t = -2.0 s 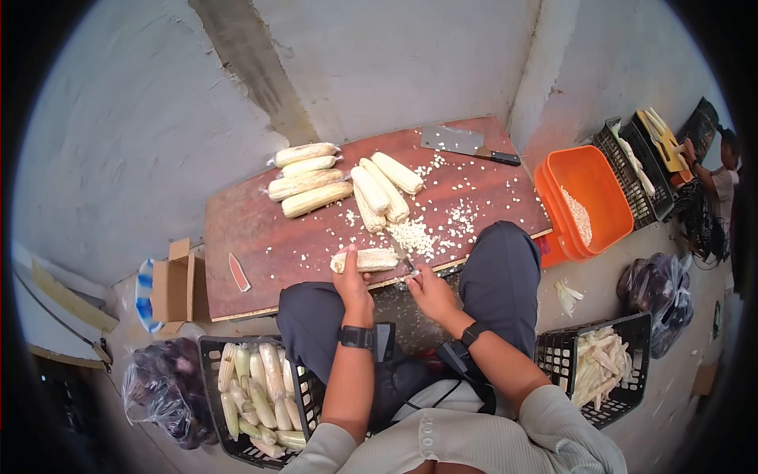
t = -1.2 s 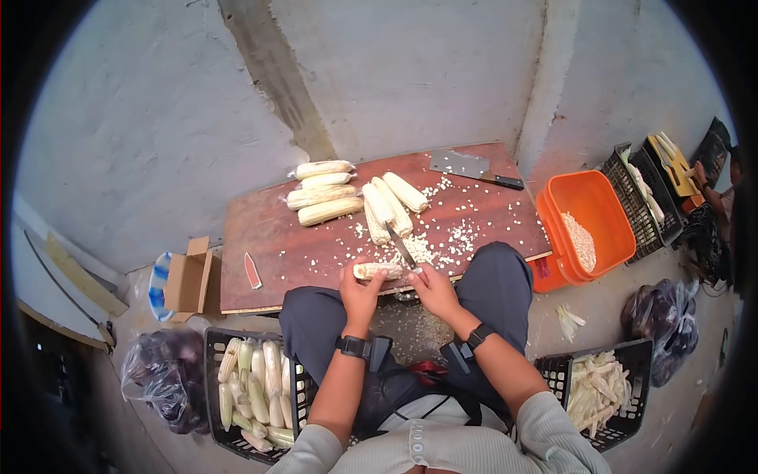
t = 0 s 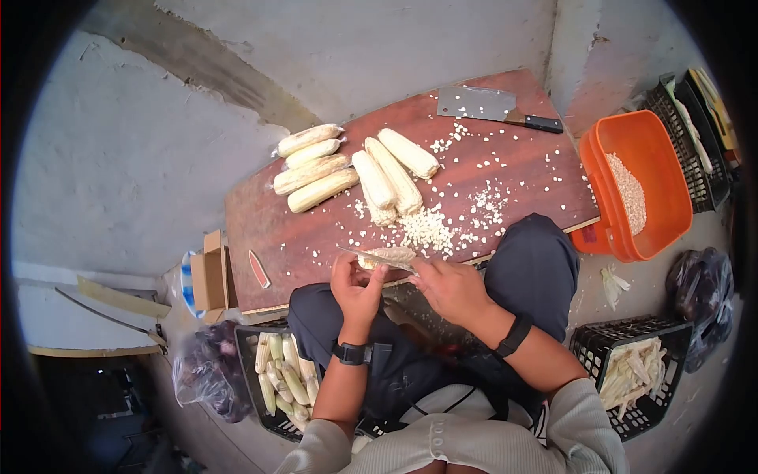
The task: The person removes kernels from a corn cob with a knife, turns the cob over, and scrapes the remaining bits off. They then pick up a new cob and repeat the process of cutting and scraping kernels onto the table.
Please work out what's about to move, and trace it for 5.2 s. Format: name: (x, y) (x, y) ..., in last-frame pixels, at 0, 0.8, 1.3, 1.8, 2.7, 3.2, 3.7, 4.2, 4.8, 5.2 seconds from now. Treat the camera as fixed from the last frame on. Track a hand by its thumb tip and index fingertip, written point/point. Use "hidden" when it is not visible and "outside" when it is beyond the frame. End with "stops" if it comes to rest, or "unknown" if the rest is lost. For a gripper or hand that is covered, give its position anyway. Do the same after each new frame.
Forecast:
husked white corn cob: (387, 257) (387, 258) (384, 265) (383, 272) (375, 268) (375, 262) (373, 263) (376, 271) (385, 271) (382, 267)
small narrow-bladed knife: (379, 258) (376, 259) (371, 257) (383, 267) (386, 270) (385, 267) (372, 261) (369, 259) (392, 275) (386, 270)
left hand: (383, 266)/(361, 252) (380, 269)/(363, 259) (385, 271)/(361, 258) (387, 277)/(366, 267) (375, 274)/(355, 261) (367, 269)/(346, 258) (368, 271)/(351, 260) (381, 278)/(361, 266) (378, 277)/(360, 263) (381, 271)/(359, 260)
right hand: (414, 282)/(417, 266) (405, 285)/(419, 278) (420, 287)/(419, 279) (428, 298)/(428, 288) (409, 296)/(423, 291) (431, 294)/(433, 288) (409, 283)/(414, 278) (403, 286)/(409, 276) (424, 301)/(441, 303) (417, 295)/(436, 300)

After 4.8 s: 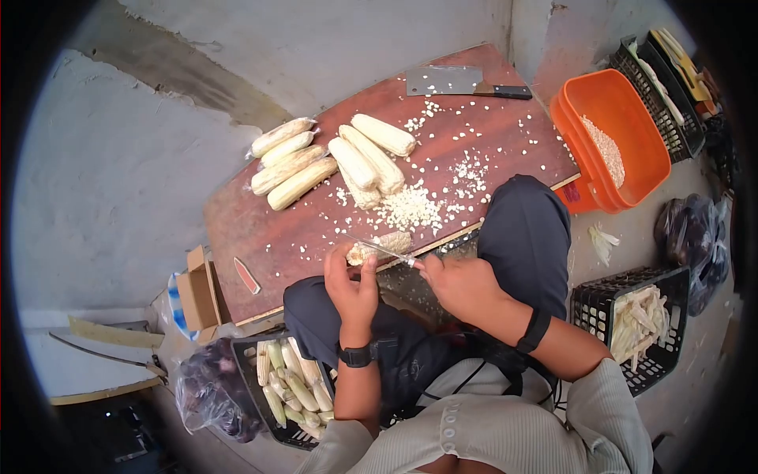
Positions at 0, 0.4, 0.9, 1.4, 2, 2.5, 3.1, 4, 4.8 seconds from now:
husked white corn cob: (379, 248) (375, 246) (380, 244) (337, 253) (313, 270) (320, 266) (336, 260) (345, 256) (370, 246)
small narrow-bladed knife: (386, 251) (379, 248) (366, 239) (397, 229) (404, 224) (434, 204) (456, 181) (434, 216) (431, 208)
pile of corn kernels: (410, 207) (410, 207) (410, 207) (410, 207) (411, 206) (446, 180) (456, 168) (469, 150) (469, 150)
left hand: (373, 255)/(352, 244) (375, 249)/(350, 242) (383, 249)/(360, 244) (335, 253)/(314, 253) (305, 273)/(288, 274) (316, 266)/(299, 267) (330, 257)/(315, 258) (342, 254)/(322, 252) (372, 250)/(350, 240)
right hand: (423, 273)/(441, 272) (414, 269)/(435, 271) (397, 257)/(417, 257) (423, 246)/(437, 251) (435, 240)/(445, 237) (463, 229)/(471, 226) (489, 204)/(497, 203) (466, 224)/(472, 217) (463, 228)/(471, 227)

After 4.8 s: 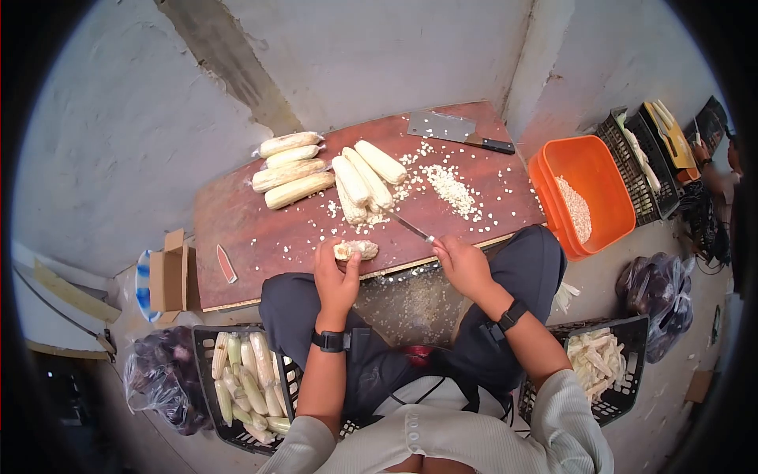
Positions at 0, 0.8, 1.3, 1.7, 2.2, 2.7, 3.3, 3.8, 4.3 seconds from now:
small narrow-bladed knife: (412, 229) (373, 256) (352, 238) (351, 227) (370, 257) (367, 254) (356, 228) (373, 261) (353, 246)
left hand: (356, 254)/(339, 242) (353, 246)/(335, 242) (354, 241)/(338, 244) (353, 245)/(337, 247) (346, 249)/(330, 249) (351, 244)/(338, 249) (347, 246)/(335, 253) (342, 245)/(332, 254) (338, 241)/(332, 249)
right hand: (437, 249)/(444, 250) (398, 277)/(410, 277) (386, 263)/(390, 262) (375, 250)/(380, 252) (391, 278)/(403, 279) (386, 274)/(396, 275) (378, 251)/(384, 253) (395, 282)/(404, 281) (385, 264)/(386, 262)

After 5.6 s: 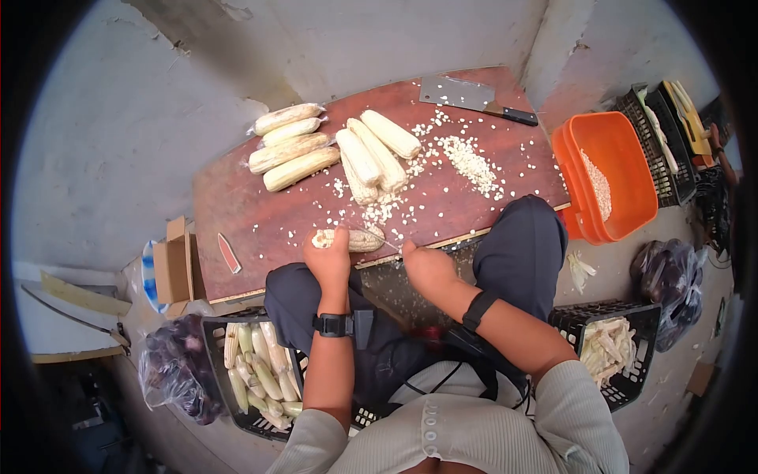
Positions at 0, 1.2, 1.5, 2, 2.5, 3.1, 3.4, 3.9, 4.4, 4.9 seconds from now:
husked white corn cob: (348, 239) (341, 249) (342, 248) (289, 258) (306, 255) (325, 251) (344, 243) (352, 244) (354, 240) (359, 237)
small narrow-bladed knife: (378, 238) (375, 241) (366, 231) (335, 253) (412, 210) (419, 213) (417, 225) (354, 236) (367, 244) (365, 245)
left hand: (340, 226)/(334, 237) (330, 235)/(325, 243) (330, 233)/(324, 240) (263, 261)/(274, 266) (288, 251)/(297, 257) (311, 242)/(318, 250) (337, 235)/(330, 235) (361, 245)/(336, 237) (359, 243)/(337, 231) (354, 238)/(337, 231)
right hand: (410, 257)/(415, 258) (405, 263)/(410, 257) (390, 251)/(398, 245) (351, 267)/(362, 262) (435, 230)/(446, 227) (440, 236)/(451, 230) (436, 248)/(446, 242) (389, 271)/(391, 250) (390, 271)/(396, 255) (394, 273)/(406, 271)

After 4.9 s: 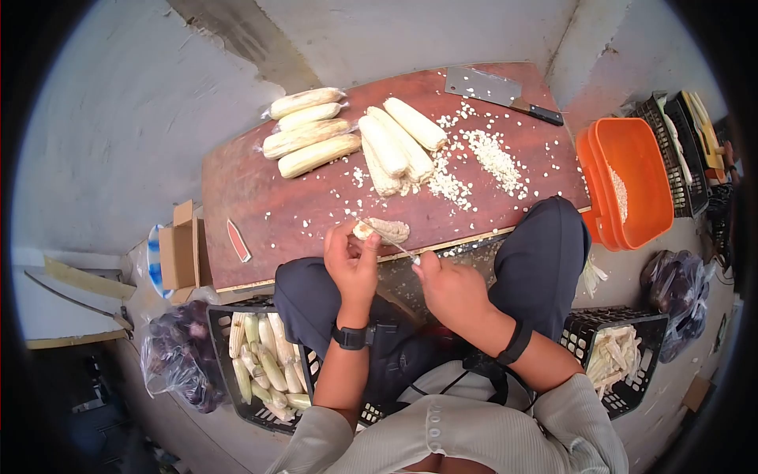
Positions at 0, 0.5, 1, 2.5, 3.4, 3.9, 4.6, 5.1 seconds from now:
small narrow-bladed knife: (388, 241) (366, 219) (385, 207) (389, 203) (360, 224) (390, 191) (389, 240) (365, 217)
right hand: (418, 271)/(431, 269) (400, 257)/(408, 255) (407, 243)/(419, 243) (409, 235)/(420, 236) (395, 254)/(404, 247) (404, 226)/(412, 226) (420, 272)/(428, 266) (394, 248)/(402, 239)

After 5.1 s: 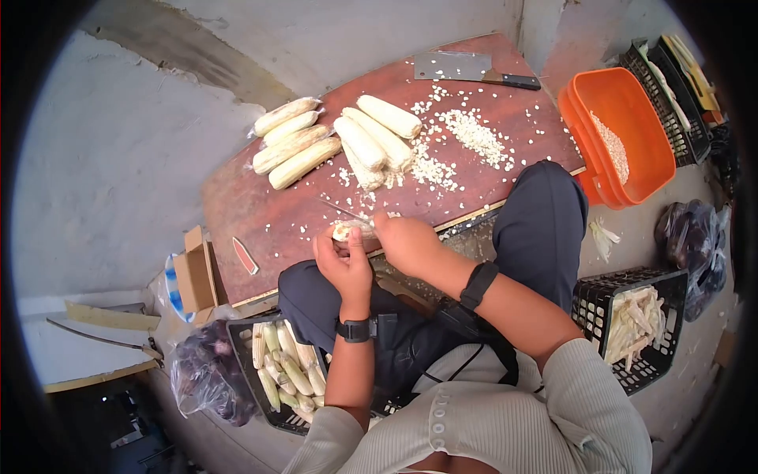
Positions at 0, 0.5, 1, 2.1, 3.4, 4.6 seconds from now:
small narrow-bladed knife: (349, 213) (372, 223) (380, 231) (382, 202) (360, 210) (373, 223)
left hand: (354, 228)/(341, 228) (355, 228)/(341, 228) (362, 224)/(348, 225) (357, 226)/(348, 228) (363, 222)/(353, 232) (371, 226)/(358, 236)
right hand: (382, 238)/(389, 229) (399, 247)/(414, 245) (416, 256)/(425, 250) (406, 229)/(415, 228) (392, 236)/(399, 229) (406, 247)/(411, 244)

